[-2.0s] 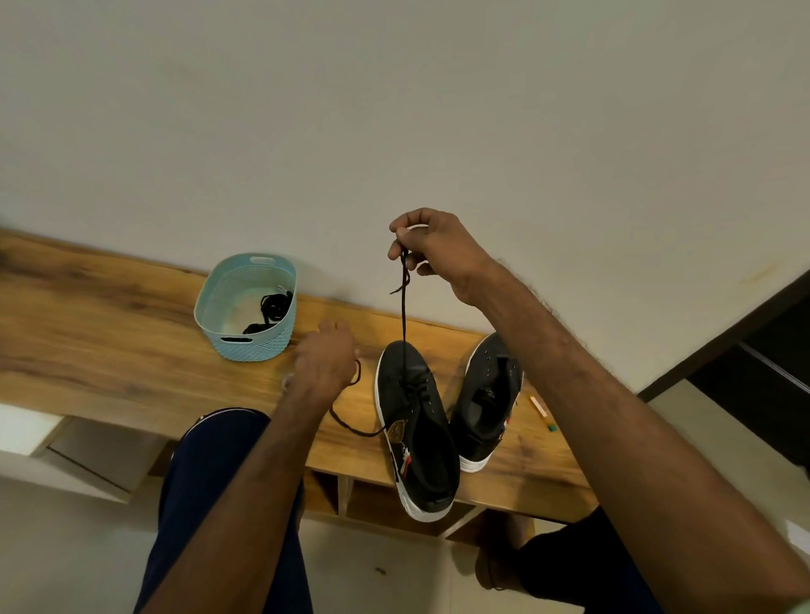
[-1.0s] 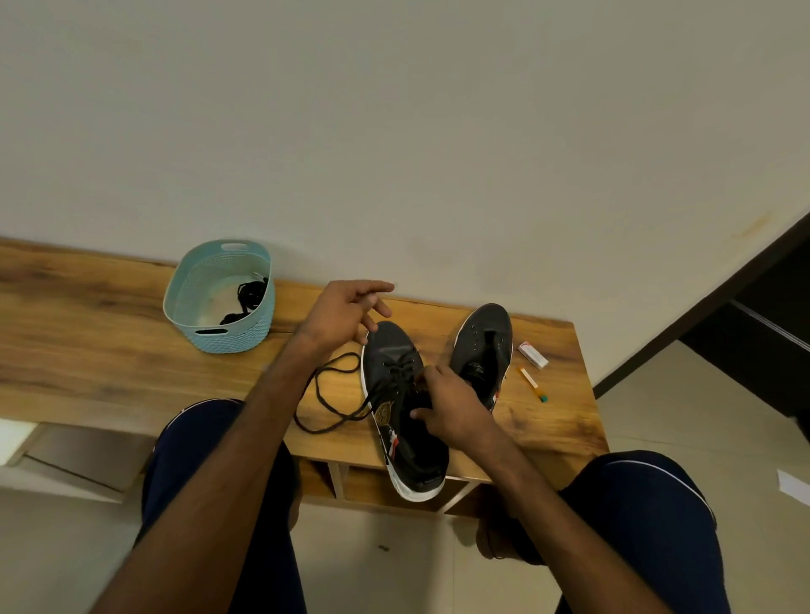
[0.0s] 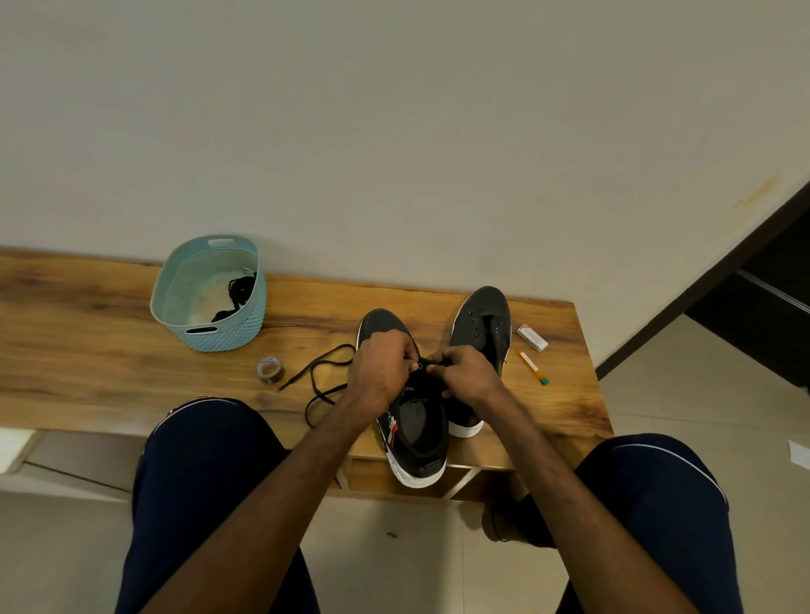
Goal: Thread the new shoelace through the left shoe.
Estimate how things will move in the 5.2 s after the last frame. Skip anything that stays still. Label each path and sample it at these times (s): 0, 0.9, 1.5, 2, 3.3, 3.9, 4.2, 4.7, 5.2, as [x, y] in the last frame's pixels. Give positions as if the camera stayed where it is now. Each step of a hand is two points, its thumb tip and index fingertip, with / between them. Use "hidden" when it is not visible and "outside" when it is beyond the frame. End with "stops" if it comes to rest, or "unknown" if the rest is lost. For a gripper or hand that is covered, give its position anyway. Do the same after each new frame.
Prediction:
black shoelace: [332, 386] [330, 386] [430, 349] [394, 357] [395, 361] [433, 393] [411, 368] [388, 376] [388, 376]
left hand: [415, 362]/[415, 361] [421, 365]/[419, 363] [417, 394]/[409, 355] [401, 385]/[357, 379] [410, 385]/[378, 376] [404, 385]/[379, 371] [397, 384]/[388, 378] [379, 385]/[383, 378] [379, 384]/[383, 379]
right hand: [430, 366]/[424, 366] [435, 365]/[426, 369] [478, 323]/[468, 320] [427, 362]/[424, 368] [459, 349]/[452, 350] [553, 285]/[550, 286] [492, 303]/[481, 297] [402, 374]/[393, 365] [396, 378]/[399, 369]

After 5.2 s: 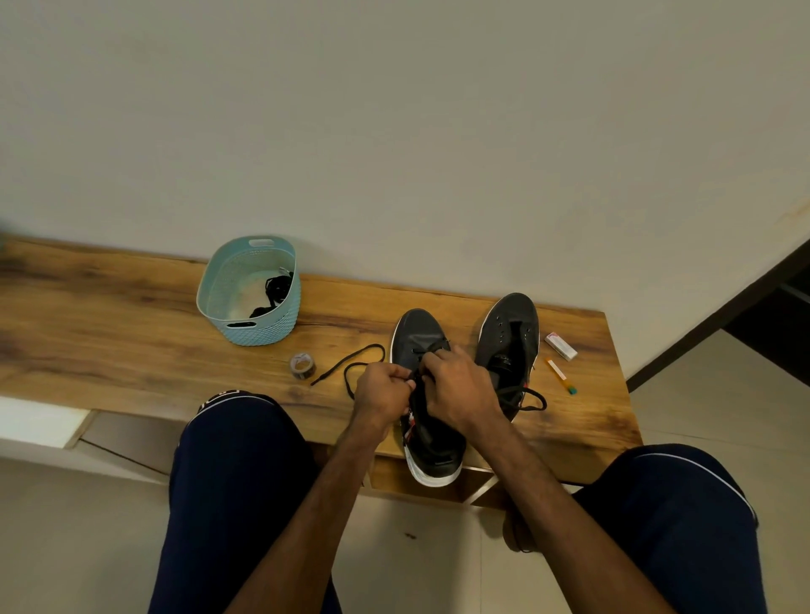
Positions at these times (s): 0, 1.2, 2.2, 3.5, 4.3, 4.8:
black shoelace: [415, 376] [377, 351] [428, 353] [382, 397] [411, 330] [376, 389]
left hand: [406, 384]/[410, 379] [239, 253]/[246, 256] [418, 354]/[408, 363] [375, 414]/[368, 412] [356, 261]/[402, 287] [344, 260]/[372, 275]
right hand: [423, 378]/[426, 370] [429, 399]/[433, 369] [427, 409]/[433, 364] [403, 356]/[413, 356] [375, 224]/[368, 258] [371, 397]/[363, 424]

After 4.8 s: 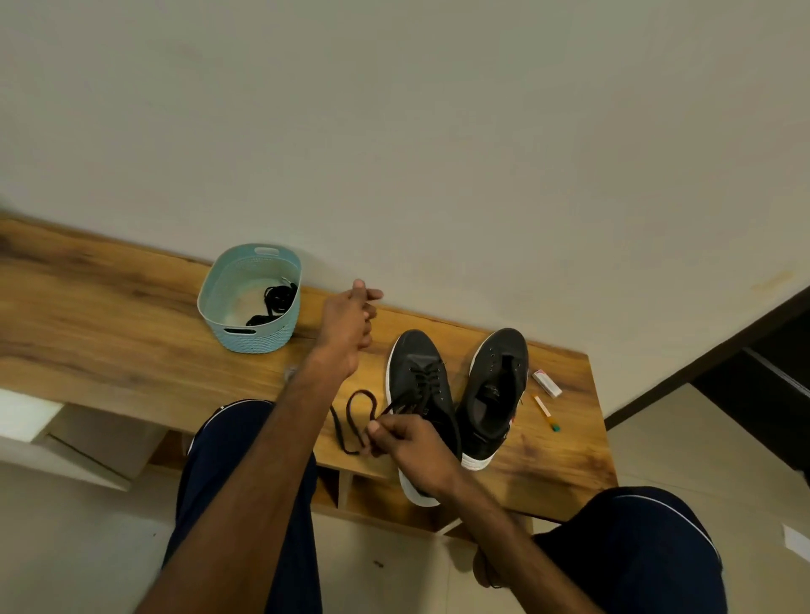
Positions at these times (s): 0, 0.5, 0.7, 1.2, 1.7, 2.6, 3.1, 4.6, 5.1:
black shoelace: [377, 410] [389, 425] [387, 431] [388, 394] [401, 405] [346, 428] [348, 428] [448, 394] [473, 394]
left hand: [359, 281]/[384, 299] [414, 323]/[415, 378] [425, 353]/[421, 379] [396, 318]/[403, 316] [416, 332]/[420, 318] [434, 395]/[437, 393] [444, 394]/[440, 392] [440, 411]/[393, 381] [441, 412]/[394, 390]
right hand: [371, 418]/[361, 444] [397, 385]/[382, 388] [393, 396]/[382, 395] [392, 417]/[384, 415] [433, 405]/[440, 390] [453, 400]/[447, 396] [453, 392]/[446, 400] [485, 391]/[479, 396] [601, 343]/[591, 349]

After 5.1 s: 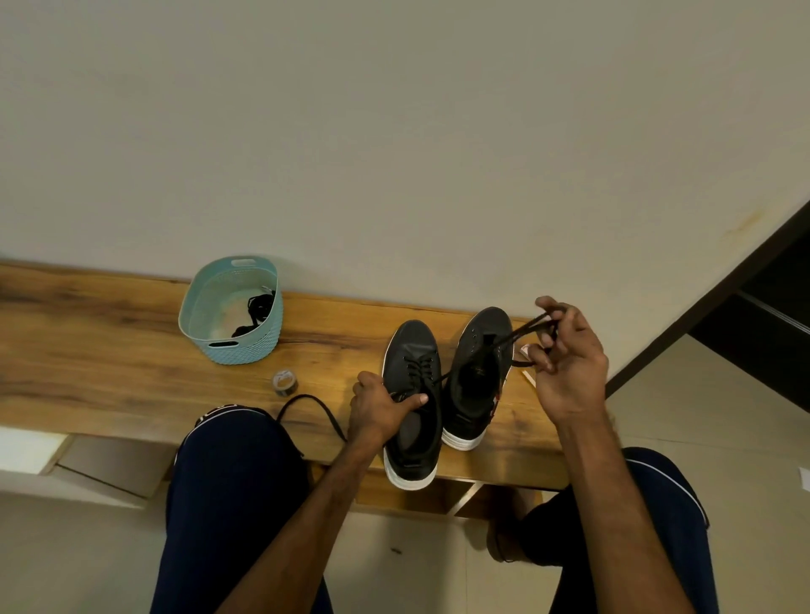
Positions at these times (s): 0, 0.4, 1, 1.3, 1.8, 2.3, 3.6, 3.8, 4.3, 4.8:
black shoelace: [443, 377] [426, 376] [416, 380] [409, 371] [403, 369] [426, 270] [413, 246] [406, 252] [408, 260] [417, 240]
left hand: [425, 398]/[379, 382] [412, 385]/[398, 398] [378, 375]/[387, 388] [379, 362]/[389, 384] [355, 259]/[362, 293] [407, 104]/[431, 91] outside [391, 12]/[389, 19] [398, 51]/[399, 50] [415, 44]/[384, 39]
right hand: [561, 311]/[551, 318] [464, 358]/[471, 367] [434, 402]/[438, 389] [435, 382]/[440, 379] [488, 281]/[464, 287] [461, 49]/[443, 56] outside [420, 7]/[422, 17] [435, 15]/[422, 21] [426, 43]/[404, 48]

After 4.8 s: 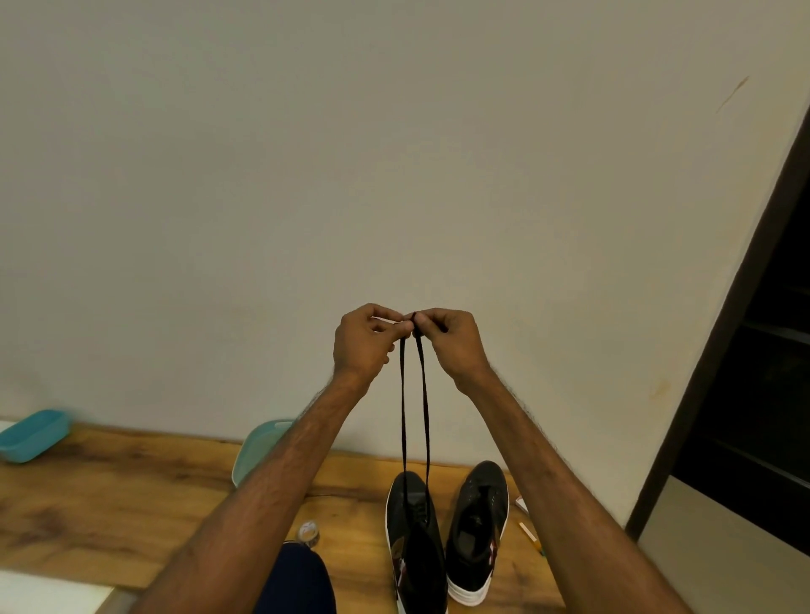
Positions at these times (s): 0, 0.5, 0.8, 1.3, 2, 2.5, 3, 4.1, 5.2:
black shoelace: [415, 411] [399, 472] [403, 502] [398, 538] [407, 522] [410, 484] [414, 508] [416, 501] [424, 531]
left hand: [411, 322]/[397, 319] [403, 392]/[392, 397] [398, 430]/[393, 428] [401, 493]/[396, 494] [408, 478]/[405, 479] [369, 455]/[375, 458] [333, 462]/[329, 468] [367, 498]/[366, 504] [420, 529]/[406, 522]
right hand: [416, 320]/[406, 321] [408, 382]/[406, 382] [406, 425]/[402, 422] [415, 495]/[408, 490] [420, 480]/[420, 469] [464, 458]/[464, 457] [535, 444]/[533, 443] [472, 493]/[472, 499] [431, 523]/[436, 523]

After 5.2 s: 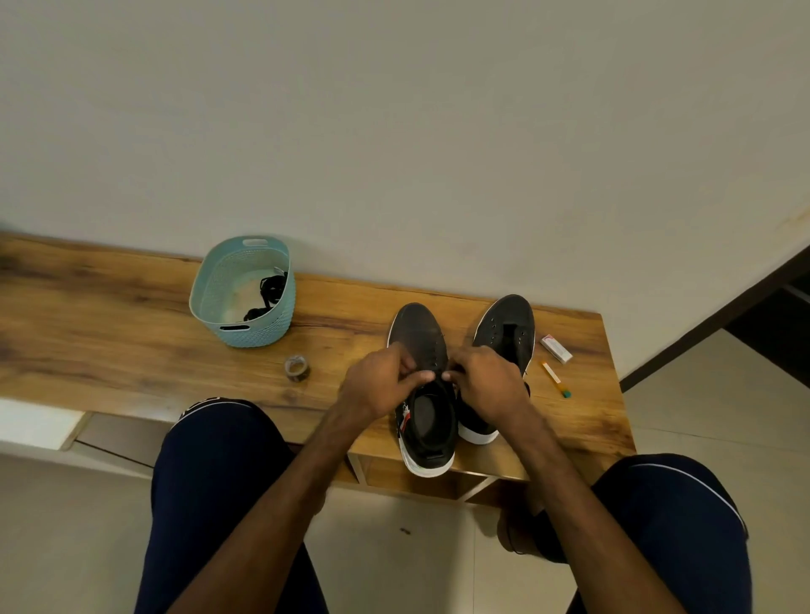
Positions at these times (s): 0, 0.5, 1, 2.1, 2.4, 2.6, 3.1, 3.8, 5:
black shoelace: [433, 376] [419, 371] [420, 366] [414, 363] [424, 352] [427, 353] [426, 348] [420, 353] [417, 360]
left hand: [428, 375]/[411, 366] [401, 373]/[390, 359] [369, 356]/[362, 359] [369, 318]/[378, 332] [408, 328]/[419, 317] [418, 338]/[413, 323] [425, 333]/[419, 319] [420, 349]/[414, 348] [372, 340]/[368, 344]
right hand: [443, 368]/[448, 367] [435, 376]/[441, 365] [458, 375]/[465, 384] [465, 342]/[446, 340] [451, 339]/[440, 321] [444, 340]/[447, 334] [433, 341]/[422, 332] [425, 339]/[423, 355] [470, 357]/[474, 359]

